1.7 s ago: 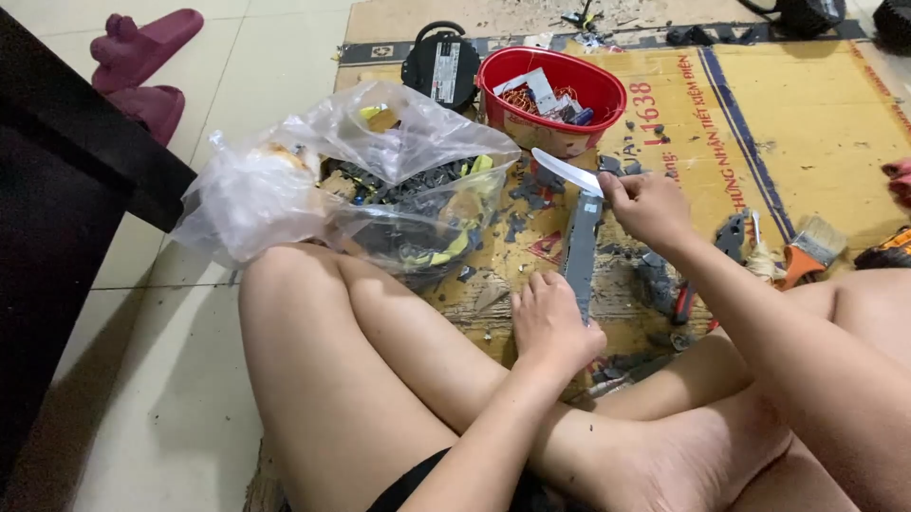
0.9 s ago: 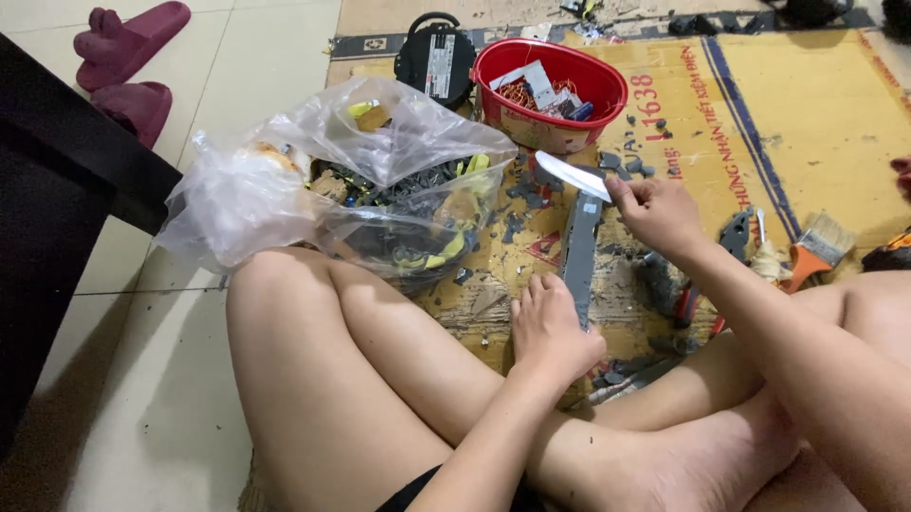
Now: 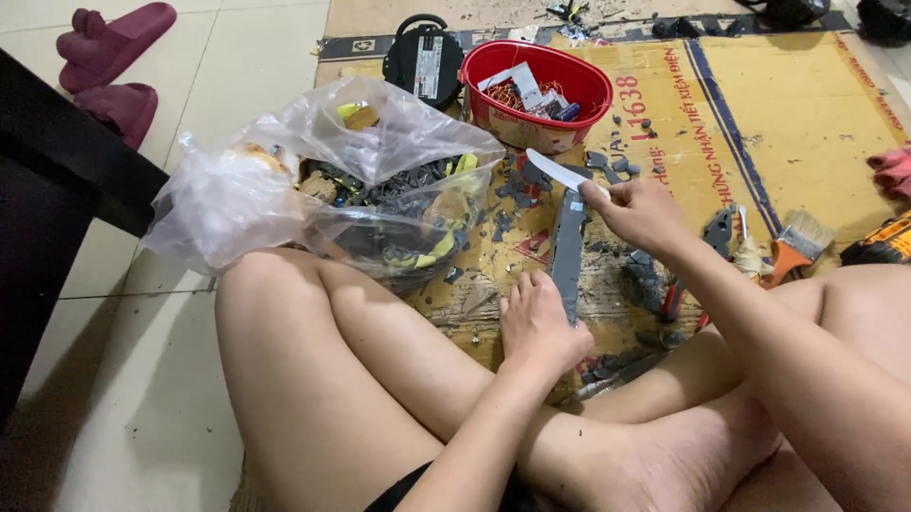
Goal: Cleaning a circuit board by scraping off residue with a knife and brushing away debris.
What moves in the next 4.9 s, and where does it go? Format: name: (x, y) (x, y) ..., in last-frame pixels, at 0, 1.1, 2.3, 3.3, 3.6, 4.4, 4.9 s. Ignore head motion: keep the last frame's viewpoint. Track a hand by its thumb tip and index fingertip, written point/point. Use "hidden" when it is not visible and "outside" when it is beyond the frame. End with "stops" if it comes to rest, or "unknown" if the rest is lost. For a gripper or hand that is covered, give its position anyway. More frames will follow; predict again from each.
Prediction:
yellow-handled knife: (582, 185) (576, 207) (592, 236) (623, 197) (574, 207) (569, 214) (571, 220)
right hand: (588, 187)/(615, 230) (586, 196)/(616, 239) (603, 228)/(619, 275) (581, 217)/(615, 239) (586, 193)/(604, 237) (576, 206)/(600, 247) (582, 209)/(605, 261)

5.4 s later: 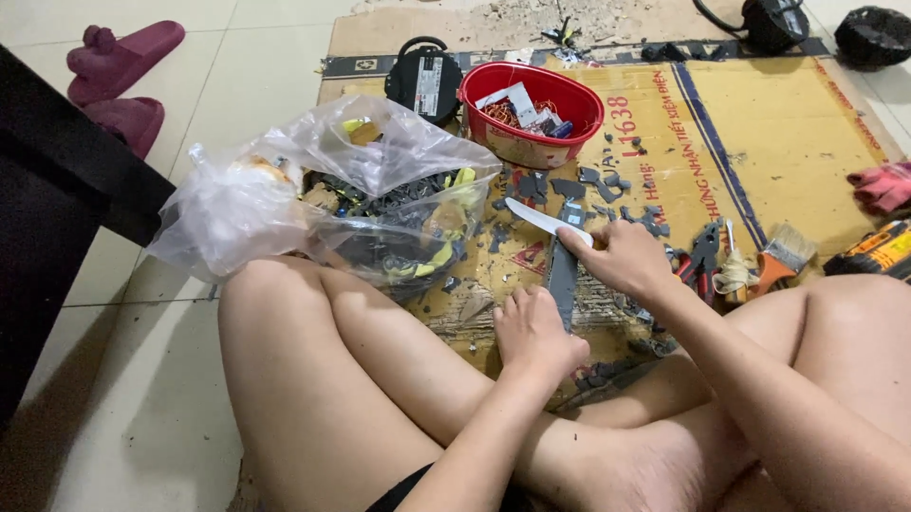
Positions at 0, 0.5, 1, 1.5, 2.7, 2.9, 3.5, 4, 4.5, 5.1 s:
yellow-handled knife: (575, 236) (630, 198) (574, 238) (571, 243) (570, 248) (571, 249) (587, 276) (574, 252) (582, 252) (570, 262)
long gray-coated circuit board: (562, 273) (567, 269) (565, 276) (566, 273) (566, 275) (567, 276) (568, 281) (563, 277) (585, 272) (585, 272)
left hand: (570, 343)/(532, 299) (574, 341)/(534, 297) (580, 338)/(531, 298) (575, 329)/(531, 299) (578, 331)/(532, 299) (580, 331)/(532, 298) (577, 328)/(537, 307) (579, 332)/(538, 305) (602, 296)/(519, 236) (566, 325)/(546, 239)
right hand: (566, 229)/(603, 272) (604, 198)/(626, 241) (583, 231)/(590, 265) (584, 236)/(595, 283) (579, 243)/(596, 289) (581, 245)/(600, 291) (599, 269)/(615, 321) (560, 251)/(584, 296) (593, 248)/(609, 284) (577, 256)/(604, 295)

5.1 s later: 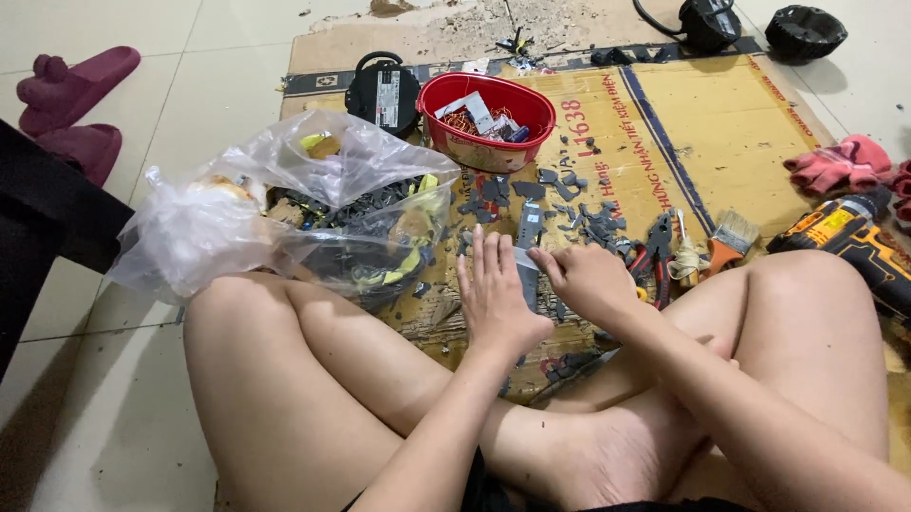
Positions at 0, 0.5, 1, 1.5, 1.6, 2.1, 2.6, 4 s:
yellow-handled knife: (530, 259) (530, 270) (528, 291) (544, 273) (567, 246) (526, 248) (526, 272) (571, 252)
left hand: (530, 321)/(506, 239) (524, 316)/(514, 252) (532, 296)/(501, 253) (528, 306)/(515, 241) (532, 306)/(508, 234) (527, 320)/(493, 232) (531, 296)/(499, 262) (559, 335)/(481, 272)
right hand: (535, 253)/(565, 289) (535, 263)/(564, 302) (531, 282)/(556, 321) (536, 272)/(556, 310) (543, 261)/(570, 273) (535, 241)/(555, 269) (533, 268)/(556, 294) (552, 257)/(578, 292)

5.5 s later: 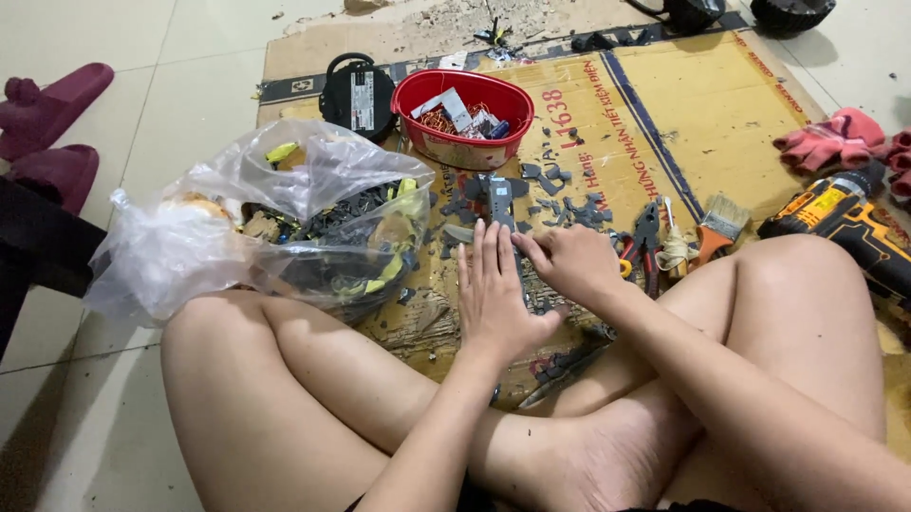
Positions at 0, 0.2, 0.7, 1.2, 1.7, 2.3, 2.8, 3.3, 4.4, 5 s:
yellow-handled knife: (518, 246) (518, 249) (517, 262) (521, 268) (519, 277) (519, 259) (517, 266) (520, 275) (538, 271) (520, 223)
left hand: (568, 310)/(508, 232) (556, 307)/(511, 239) (532, 305)/(511, 255) (526, 301)/(514, 261) (537, 309)/(528, 239) (504, 360)/(467, 229) (506, 349)/(484, 252) (506, 348)/(484, 258) (530, 359)/(465, 227) (540, 315)/(469, 267)
right hand: (520, 239)/(552, 270) (519, 240)/(551, 278) (517, 257)/(551, 289) (520, 264)/(558, 297) (521, 286)/(547, 302) (527, 255)/(557, 289) (527, 264)/(560, 296) (525, 271)/(563, 303) (538, 268)/(564, 304) (529, 222)/(544, 248)

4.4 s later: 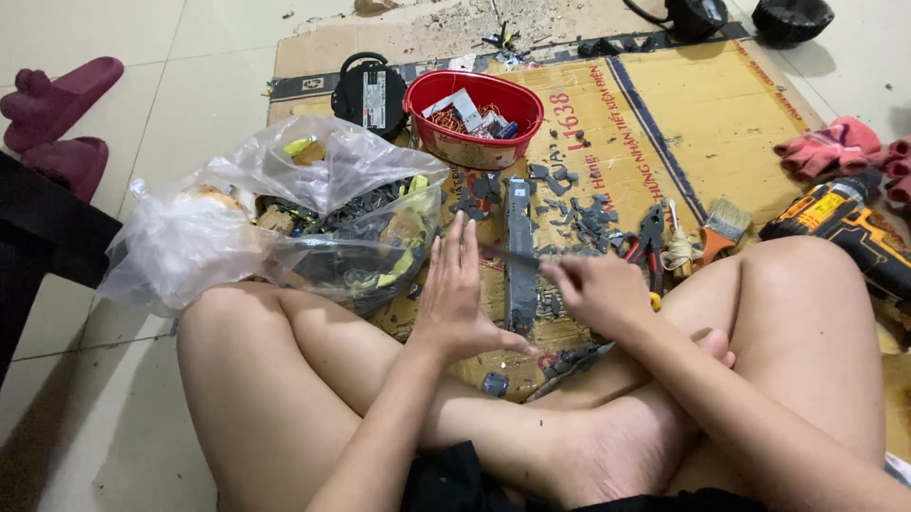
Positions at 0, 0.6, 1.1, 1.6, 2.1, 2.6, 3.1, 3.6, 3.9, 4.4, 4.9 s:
yellow-handled knife: (542, 266) (525, 219) (526, 233) (528, 242) (501, 241) (498, 240) (497, 246) (451, 166) (488, 200) (526, 159) (521, 148)
long gray-coated circuit board: (521, 257) (506, 252) (500, 248) (498, 253) (491, 235) (488, 230) (487, 218) (501, 261) (512, 290) stops
left hand: (536, 351)/(474, 221) (544, 310)/(474, 262) (528, 308)/(478, 275) (525, 308)/(476, 278) (523, 304)/(479, 272) (512, 305)/(480, 271) (509, 299)/(486, 262) (535, 273)/(487, 263) (462, 209)/(467, 222) (471, 138)/(483, 160) (477, 137)/(491, 157)
right hand: (543, 263)/(568, 298) (535, 218)/(547, 245) (532, 237)/(542, 261) (534, 242)/(559, 281) (489, 243)/(524, 260) (487, 240)/(519, 256) (493, 248)/(517, 249) (452, 194)/(470, 188) (456, 228)/(483, 226) (513, 171)/(520, 182) (519, 147)/(515, 168)

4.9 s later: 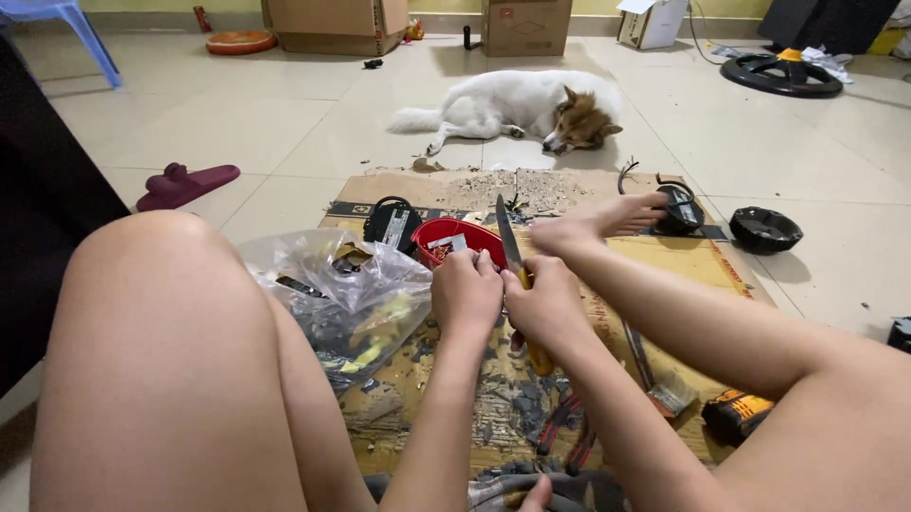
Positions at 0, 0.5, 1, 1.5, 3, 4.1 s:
yellow-handled knife: (518, 272) (546, 282) (604, 297) (578, 297) (548, 343) (575, 360)
long gray-coated circuit board: (460, 382) (460, 382) (460, 382) (460, 382) (495, 351) (491, 351)
left hand: (479, 257)/(492, 276) (514, 274)/(516, 288) (587, 273)/(579, 284) (559, 277)/(552, 290) (533, 384)/(504, 374) outside
right hand: (515, 271)/(512, 288) (533, 282)/(539, 300) (597, 283)/(579, 293) (573, 284)/(558, 296) (547, 348)/(547, 366) (567, 367)/(572, 378)

